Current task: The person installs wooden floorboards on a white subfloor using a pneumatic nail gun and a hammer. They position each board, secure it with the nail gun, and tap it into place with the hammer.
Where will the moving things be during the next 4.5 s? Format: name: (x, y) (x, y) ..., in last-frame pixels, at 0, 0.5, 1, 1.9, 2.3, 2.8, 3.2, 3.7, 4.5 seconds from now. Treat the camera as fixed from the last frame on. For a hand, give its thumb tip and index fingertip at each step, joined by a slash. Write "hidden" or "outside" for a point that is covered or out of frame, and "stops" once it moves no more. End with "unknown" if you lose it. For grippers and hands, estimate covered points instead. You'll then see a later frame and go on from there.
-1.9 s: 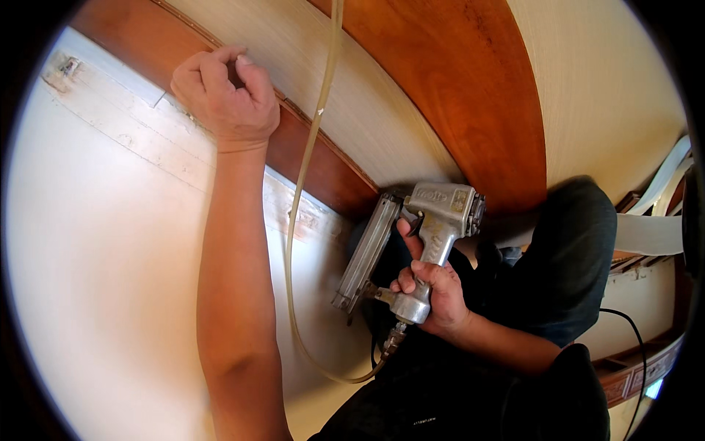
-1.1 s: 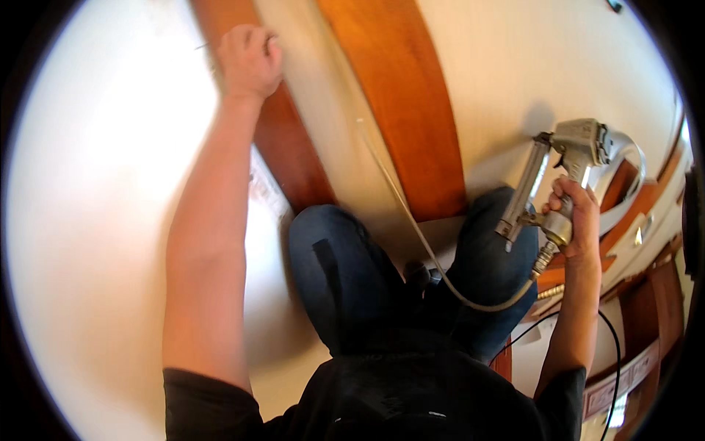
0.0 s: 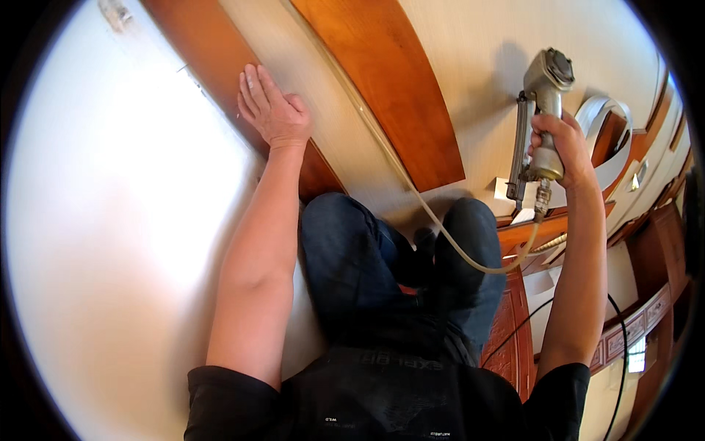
silver pneumatic nail gun: (544, 110) (547, 125) (434, 225) (371, 205) (379, 215) (378, 219) (379, 220) (378, 222) hidden
left hand: (283, 93)/(259, 66) (272, 98)/(247, 72) (274, 98)/(246, 70) (278, 95)/(253, 68) (276, 97)/(247, 70) (276, 96)/(248, 71) (279, 95)/(247, 69) (278, 94)/(251, 69) (277, 111)/(252, 86)
right hand: (537, 115)/(536, 117) (545, 134)/(541, 137) (437, 257)/(423, 243) (360, 229)/(355, 209) (368, 244)/(365, 219) (366, 244)/(363, 226) stops

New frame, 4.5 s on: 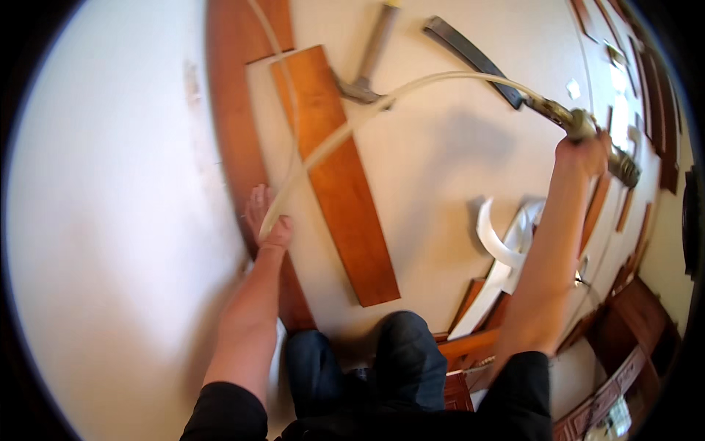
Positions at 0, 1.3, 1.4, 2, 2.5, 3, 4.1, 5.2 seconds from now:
silver pneumatic nail gun: (604, 149) (539, 45) stops
orange-brown wooden floorboard: (338, 176) (338, 176) (338, 176) (338, 176) (338, 176) (338, 176) (342, 176) (310, 202)
left hand: (279, 215)/(269, 189) (298, 232)/(287, 207) (298, 233)/(288, 207) (308, 236)/(297, 215) (305, 233)/(296, 213) (299, 215)/(290, 192) (371, 287)/(371, 289) (359, 285)/(329, 297)
right hand: (605, 150)/(600, 131) (432, 83)/(425, 61) (431, 83)/(425, 61) (435, 88)/(431, 65) (436, 91)/(431, 67) (439, 81)/(429, 57) (346, 139)/(358, 135) (315, 152)/(330, 141)

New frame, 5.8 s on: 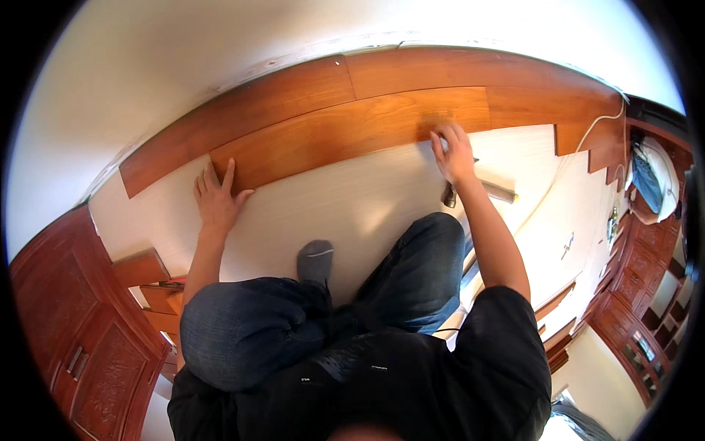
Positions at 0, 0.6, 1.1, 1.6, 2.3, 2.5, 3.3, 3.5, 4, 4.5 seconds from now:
orange-brown wooden floorboard: (347, 130) (345, 132) (333, 136) (325, 136) (358, 130) (362, 128) (366, 126) (365, 127) (369, 126) (373, 125)
claw hammer with wooden handle: (485, 189) (464, 190) (381, 204) (362, 192) (438, 180) (455, 170) (456, 174) (464, 165) (464, 161) (464, 178)
left hand: (248, 191)/(231, 158) (255, 186)/(243, 141) (265, 179)/(248, 138) (265, 180)/(249, 140) (260, 183)/(248, 141) stops
right hand: (437, 138)/(442, 134) (461, 193)/(457, 178) (365, 214)/(360, 199) (346, 204)/(337, 187) (424, 192)/(417, 174) (439, 180)/(434, 164) (448, 186)/(442, 172) (453, 175)/(450, 162) (455, 173)/(452, 160) (496, 138)/(492, 136)

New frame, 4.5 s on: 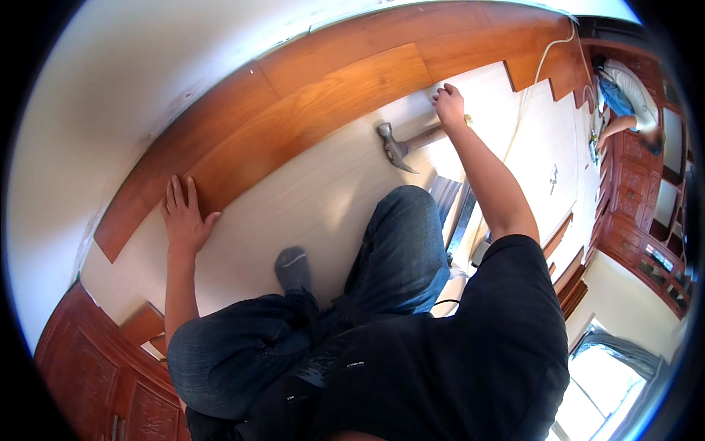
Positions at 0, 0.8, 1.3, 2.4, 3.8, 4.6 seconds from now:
orange-brown wooden floorboard: (306, 118) (304, 118) (305, 114) (302, 115) (292, 122) (306, 117)
claw hammer with wooden handle: (422, 139) (458, 162) (405, 135) (403, 142) (286, 228) (267, 220)
left hand: (212, 213)/(188, 176) (221, 210)/(191, 175) (237, 198)/(216, 161) (233, 198)/(212, 161) (228, 182)/(212, 161) (234, 182)/(215, 159)
right hand: (442, 88)/(438, 87) (443, 161)/(448, 149) (427, 125)/(417, 124) (426, 124)/(419, 127) (285, 241)/(274, 227) (265, 234)/(250, 217)

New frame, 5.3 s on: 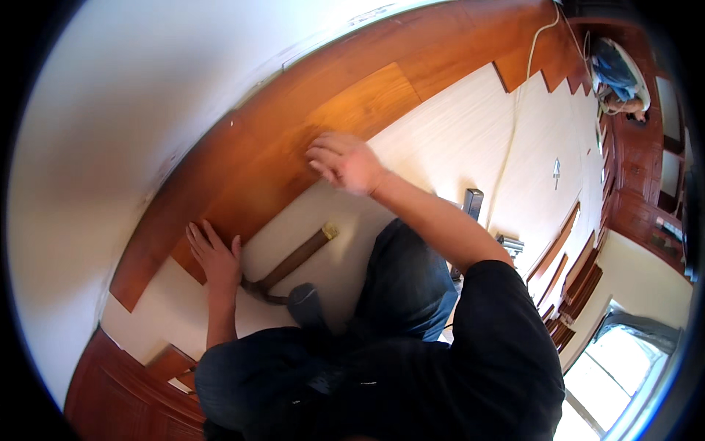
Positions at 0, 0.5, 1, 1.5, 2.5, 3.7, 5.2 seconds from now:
orange-brown wooden floorboard: (292, 165) (320, 144) (337, 133) stops
claw hammer with wooden handle: (289, 266) (289, 266) (303, 259) (439, 201) (411, 173) (406, 170) (408, 165)
left hand: (233, 238)/(207, 219) (259, 181)/(247, 152) (359, 95)/(356, 59) (350, 96)/(352, 63) (344, 99)/(346, 70) stops
right hand: (315, 169)/(313, 158) (351, 147)/(346, 135) (286, 275)/(282, 268) (472, 227)/(463, 206) (397, 169)/(398, 177) (390, 167)/(391, 175) (393, 167)/(393, 173)

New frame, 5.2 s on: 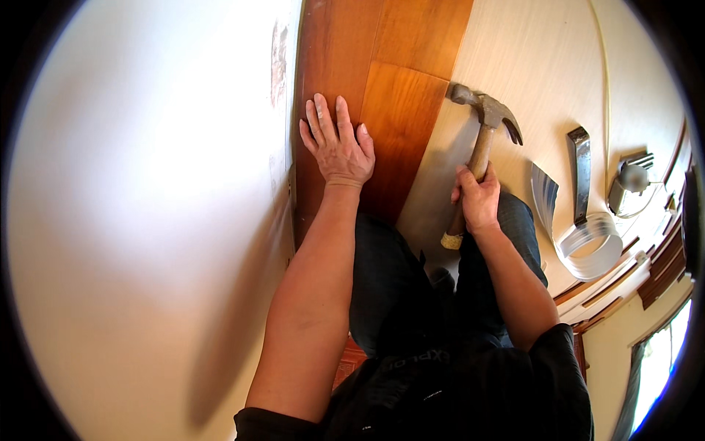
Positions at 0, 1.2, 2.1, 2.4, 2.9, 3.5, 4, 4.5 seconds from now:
claw hammer with wooden handle: (476, 162) (511, 134) (506, 135) (474, 162) (480, 155) (506, 134) (514, 145) (514, 145)
right hand: (461, 167)/(465, 169) (455, 86)/(479, 57) (499, 127)/(527, 120) (466, 152)/(490, 137) (470, 147)/(493, 135) (496, 122)/(524, 101) (451, 124)/(474, 94) (626, 183)/(634, 174)

